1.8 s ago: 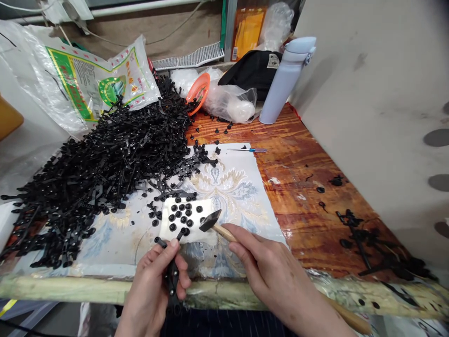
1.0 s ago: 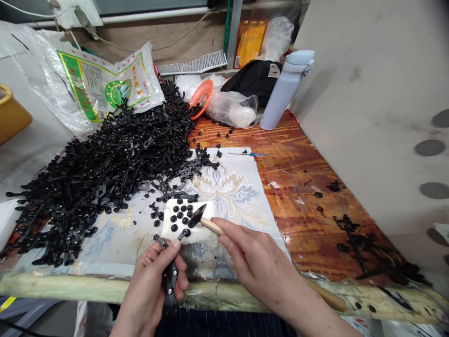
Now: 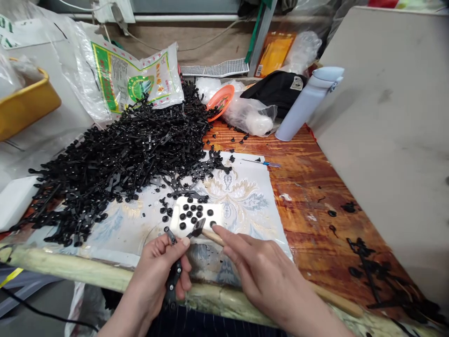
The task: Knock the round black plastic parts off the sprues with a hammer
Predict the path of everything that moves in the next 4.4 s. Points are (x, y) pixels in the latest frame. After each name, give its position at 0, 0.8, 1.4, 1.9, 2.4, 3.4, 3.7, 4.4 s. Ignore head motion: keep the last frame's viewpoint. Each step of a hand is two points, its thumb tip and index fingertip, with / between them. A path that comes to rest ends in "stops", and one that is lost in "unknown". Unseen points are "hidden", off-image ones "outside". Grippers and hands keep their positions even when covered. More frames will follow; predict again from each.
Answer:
wooden-handled hammer: (215, 239) (232, 219) (224, 240) stops
black plastic hinged linkage: (175, 270) (169, 266) (167, 245) (170, 246) (169, 244) stops
left hand: (195, 235)/(187, 263) (190, 235)/(182, 258) (182, 233)/(167, 255) (184, 233)/(166, 252) (185, 234)/(163, 248) stops
right hand: (233, 250)/(214, 227) (239, 231)/(222, 212) (238, 252)/(219, 232) stops

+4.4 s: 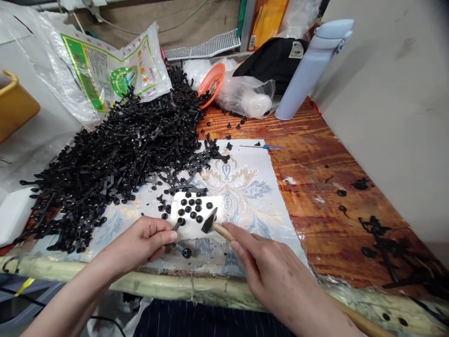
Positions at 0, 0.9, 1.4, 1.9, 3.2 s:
wooden-handled hammer: (224, 232) (224, 232) (221, 230) (196, 229) (246, 180)
left hand: (180, 232)/(158, 249) (181, 230)/(159, 247) (182, 235)/(159, 246) (178, 235)/(161, 249) (175, 210)/(178, 220)
right hand: (240, 244)/(220, 224) (239, 245)/(222, 226) (238, 244)/(219, 223) (213, 237)/(195, 219) (255, 184)/(249, 171)

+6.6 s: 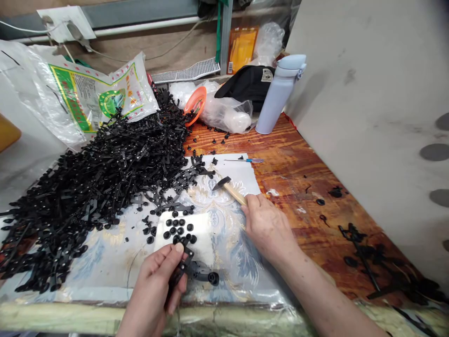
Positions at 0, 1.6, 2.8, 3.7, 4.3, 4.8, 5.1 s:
wooden-handled hammer: (239, 197) (219, 249) (243, 205) (242, 202) (270, 229) stops
black plastic hinged linkage: (184, 267) hidden (153, 280) (147, 301) (135, 303) (158, 277) (159, 266)
right hand: (245, 206)/(246, 208) (236, 260)/(213, 230) (254, 220)/(244, 198) (247, 213)/(244, 201) (187, 250)/(180, 253) (187, 248)/(183, 247) (188, 248)/(184, 247)

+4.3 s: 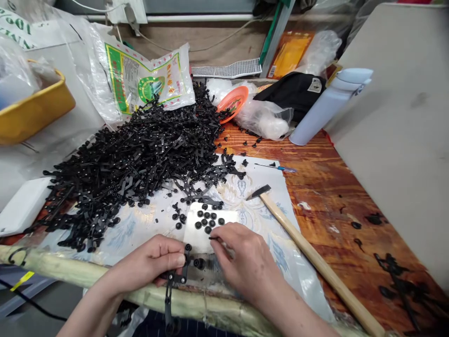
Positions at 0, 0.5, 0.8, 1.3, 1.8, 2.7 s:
wooden-handled hammer: (298, 239) (298, 239) (298, 239) (298, 239) (298, 239) (246, 246)
black plastic hinged linkage: (173, 277) (195, 259) (195, 249) (198, 248) (199, 249) (193, 256)
left hand: (191, 256)/(179, 274) (212, 247)/(198, 261) (213, 241)/(200, 251) (216, 244)/(202, 254) (218, 245)/(202, 255) (217, 250)/(201, 255)
right hand: (220, 240)/(212, 242) (216, 238)/(214, 237) (217, 239)/(215, 237) (218, 237)/(217, 238) (218, 236)/(216, 237) (271, 270)/(250, 236)

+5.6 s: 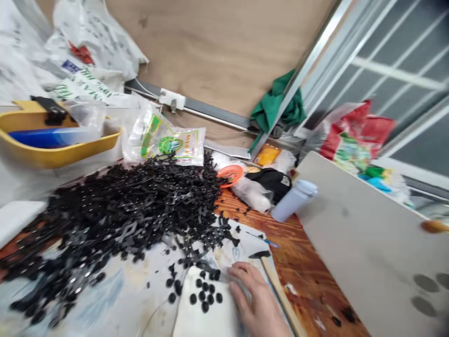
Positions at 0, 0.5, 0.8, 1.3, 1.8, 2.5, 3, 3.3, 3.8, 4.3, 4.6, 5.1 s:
wooden-handled hammer: (277, 286) (277, 286) (277, 286) (277, 286) (277, 277) (255, 327) (256, 327) (257, 326) (267, 310) (242, 309) (242, 311) (247, 328)
black plastic hinged linkage: hidden hidden hidden outside outside outside outside outside outside outside outside (183, 324)
right hand: (236, 282)/(228, 273) (225, 219)/(225, 212) (243, 230)/(241, 232) outside (271, 283)/(275, 279) outside outside/(242, 330) outside/(243, 335) outside/(248, 296) (254, 331)/(231, 296) (255, 333)/(233, 296) outside/(239, 321)

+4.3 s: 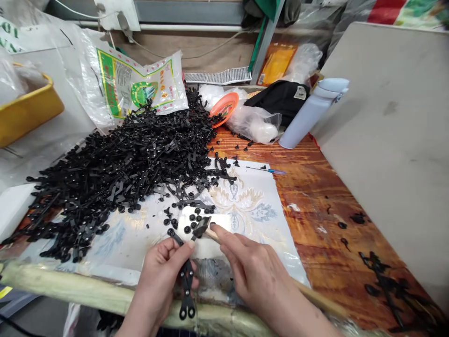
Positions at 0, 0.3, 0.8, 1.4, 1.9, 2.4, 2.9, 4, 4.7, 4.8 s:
wooden-handled hammer: (214, 235) (215, 236) (227, 246) (231, 244) (230, 243) (230, 243) (231, 242) (220, 226) (206, 227) (209, 221)
black plastic hinged linkage: (186, 271) (185, 270) (166, 252) (172, 247) (168, 244) (178, 241) stops
left hand: (199, 240)/(184, 260) (197, 239)/(181, 259) (183, 239)/(168, 265) (184, 240)/(165, 255) (179, 236)/(162, 249) (190, 238)/(172, 251) (187, 232)/(173, 246) (191, 234)/(172, 243) (187, 236)/(172, 244) (188, 236)/(171, 242)
right hand: (234, 247)/(213, 224) (236, 249)/(215, 224) (251, 266)/(227, 240) (250, 263)/(226, 237) (252, 266)/(227, 239) (246, 259)/(226, 238) (246, 258)/(228, 237) (237, 243)/(216, 219) (226, 239)/(207, 219) (223, 233)/(204, 217)

